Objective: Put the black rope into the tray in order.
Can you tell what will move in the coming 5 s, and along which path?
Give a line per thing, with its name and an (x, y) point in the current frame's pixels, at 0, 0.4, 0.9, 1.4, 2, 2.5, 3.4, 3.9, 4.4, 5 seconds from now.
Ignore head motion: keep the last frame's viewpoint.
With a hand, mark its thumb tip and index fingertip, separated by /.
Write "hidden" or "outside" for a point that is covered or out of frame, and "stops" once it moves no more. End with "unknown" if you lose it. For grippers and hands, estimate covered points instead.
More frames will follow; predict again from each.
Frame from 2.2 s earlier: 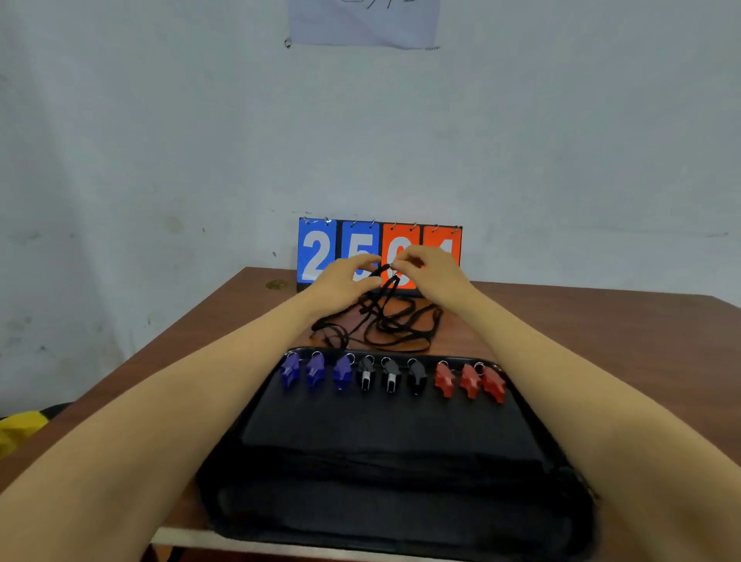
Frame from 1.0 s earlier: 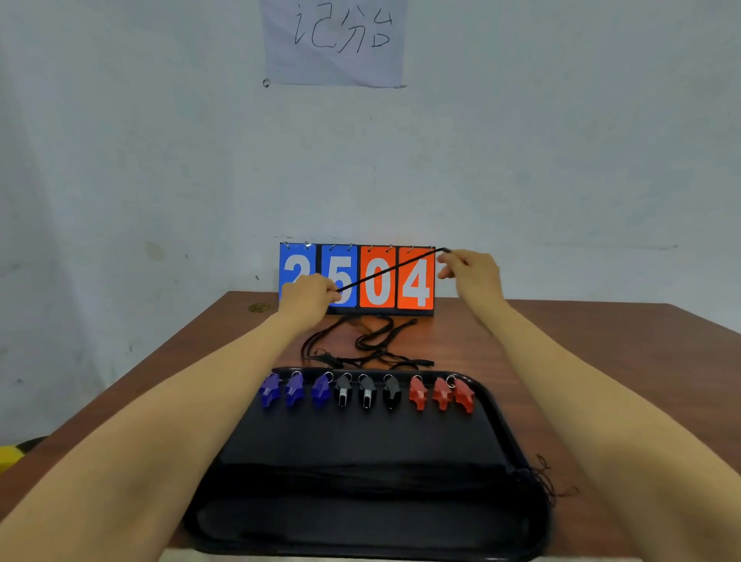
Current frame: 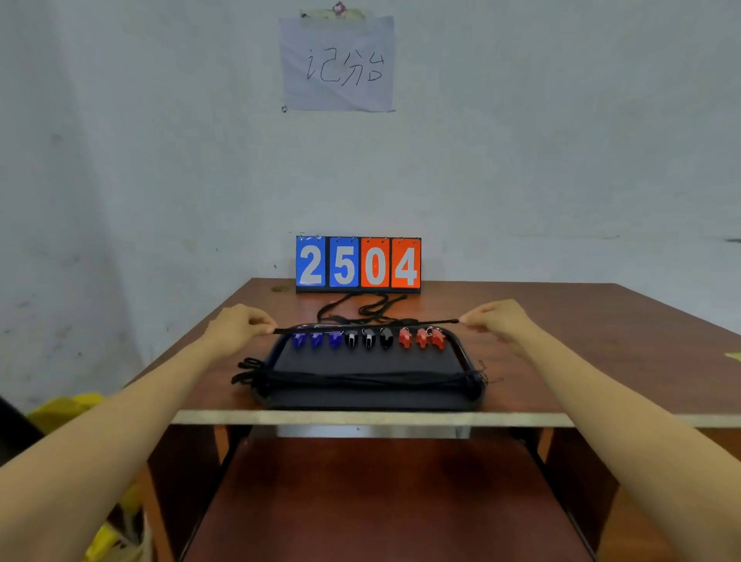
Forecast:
black rope: (366, 326) (372, 372) (377, 380) (372, 379) hidden hidden hidden hidden hidden hidden
black rope: (330, 306) (330, 306) (330, 306) (330, 306) (330, 306) (337, 315) (347, 295) (368, 249) (360, 290) (365, 370)
left hand: (274, 328)/(278, 330) (278, 359)/(281, 364) (282, 369)/(285, 371) (310, 363)/(308, 361) (320, 304)/(323, 308) (333, 315)/(332, 315) (363, 272)/(364, 276) (316, 252)/(319, 258) (269, 287)/(273, 291) (257, 350)/(259, 352)
right hand: (461, 321)/(462, 321) (481, 364)/(478, 364) (481, 378)/(481, 376) (446, 361)/(447, 360) (375, 300)/(373, 303) (340, 313)/(346, 318) (363, 263)/(362, 261) (428, 237)/(427, 238) (454, 286)/(451, 286) (470, 350)/(477, 354)

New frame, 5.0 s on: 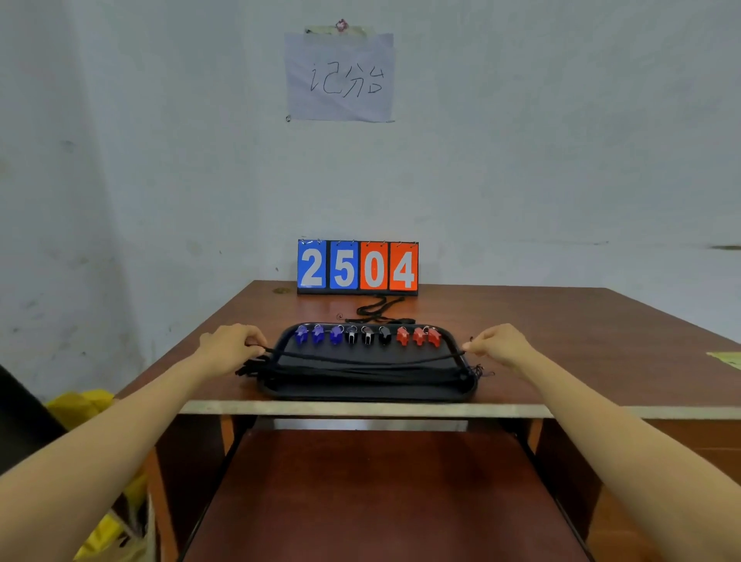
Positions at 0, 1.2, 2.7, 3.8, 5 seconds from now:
black rope: (381, 320) (381, 320) (355, 317) (368, 266) (380, 251)
left hand: (263, 344)/(265, 345) (299, 355)/(296, 356) (346, 296)/(345, 295) (365, 268)/(365, 274) (357, 271)/(357, 267)
right hand: (463, 344)/(470, 349) (462, 354)/(469, 352) (350, 306)/(354, 311) (437, 235)/(434, 236) (414, 182)/(409, 185)

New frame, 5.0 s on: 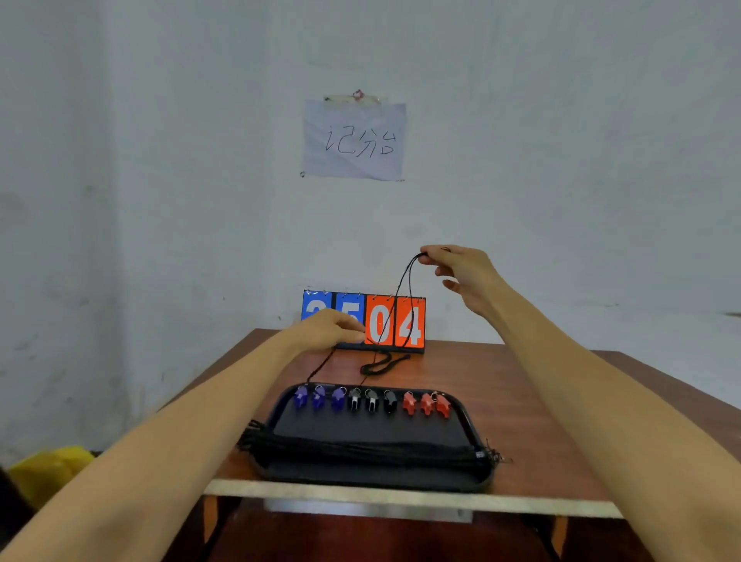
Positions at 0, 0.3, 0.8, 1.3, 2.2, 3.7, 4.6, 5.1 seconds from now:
black rope: (389, 315) (388, 339) (383, 295) (370, 431) (376, 449) hidden hidden hidden
black rope: (381, 365) (381, 365) (381, 365) (381, 365) (381, 365) (381, 369) (353, 293) (374, 318)
left hand: (365, 336)/(364, 330) (391, 264)/(400, 264) (325, 303)/(332, 314) (269, 417)/(266, 418) (276, 427)/(275, 430) (373, 361)/(370, 362) (334, 285)/(332, 289) (285, 306)/(287, 310)
right hand: (428, 248)/(422, 250) (408, 239)/(403, 241) (481, 269)/(475, 268) (476, 427)/(475, 425) (481, 443)/(482, 452) (389, 360)/(382, 351) (432, 306)/(425, 311) (473, 318)/(460, 321)

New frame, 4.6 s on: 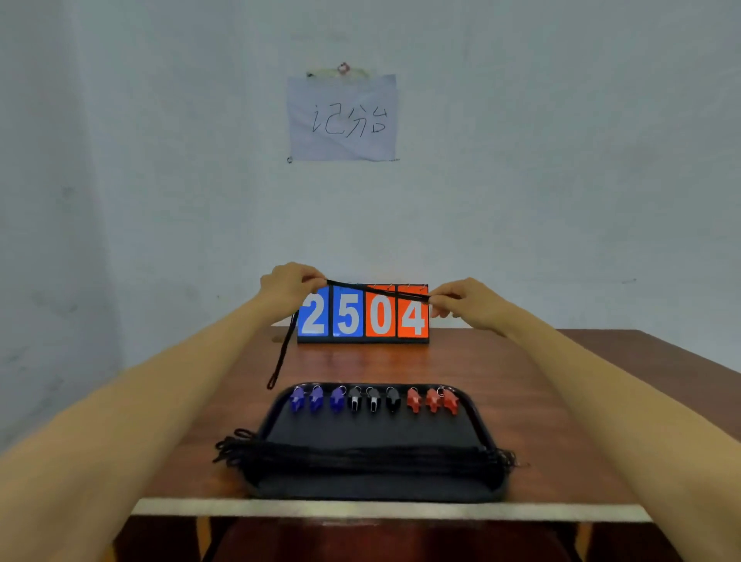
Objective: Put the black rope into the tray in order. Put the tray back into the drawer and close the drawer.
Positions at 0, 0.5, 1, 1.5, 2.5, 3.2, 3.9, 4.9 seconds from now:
black rope: (344, 286) (368, 313) (366, 398) (374, 447) hidden hidden hidden hidden
black tray: (374, 440) (374, 440) (374, 440) (374, 440) (374, 440) (372, 439) (377, 497) outside
left hand: (322, 278)/(322, 283) (267, 306)/(271, 309) (248, 391)/(253, 393) (260, 429)/(252, 433) (276, 399)/(271, 395) (272, 411)/(266, 418) (245, 451)/(245, 449) outside
right hand: (432, 296)/(425, 302) (478, 309)/(464, 312) (494, 396)/(493, 404) (497, 441)/(498, 450) (481, 407)/(481, 388) (477, 420)/(473, 420) (521, 466)/(506, 438) outside

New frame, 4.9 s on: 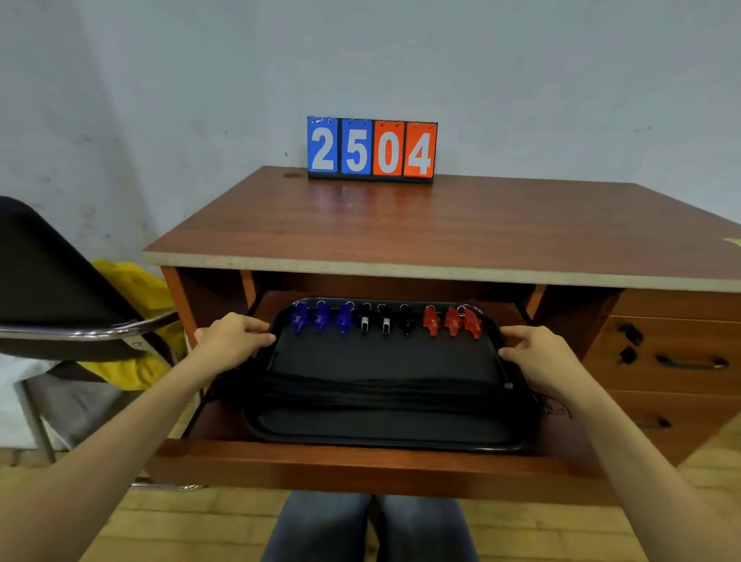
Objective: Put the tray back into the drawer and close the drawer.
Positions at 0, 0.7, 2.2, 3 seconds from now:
black tray: (384, 373) (385, 376) (381, 317) (388, 291)
wooden drawer: (384, 450) (384, 450) (388, 358) (388, 318)
left hand: (276, 328)/(269, 325) (291, 334)/(280, 318) (358, 339)/(349, 341) (363, 323)/(354, 306)
right hand: (500, 347)/(501, 325) (484, 354)/(501, 328) (426, 339)/(426, 341) (413, 341)/(423, 301)

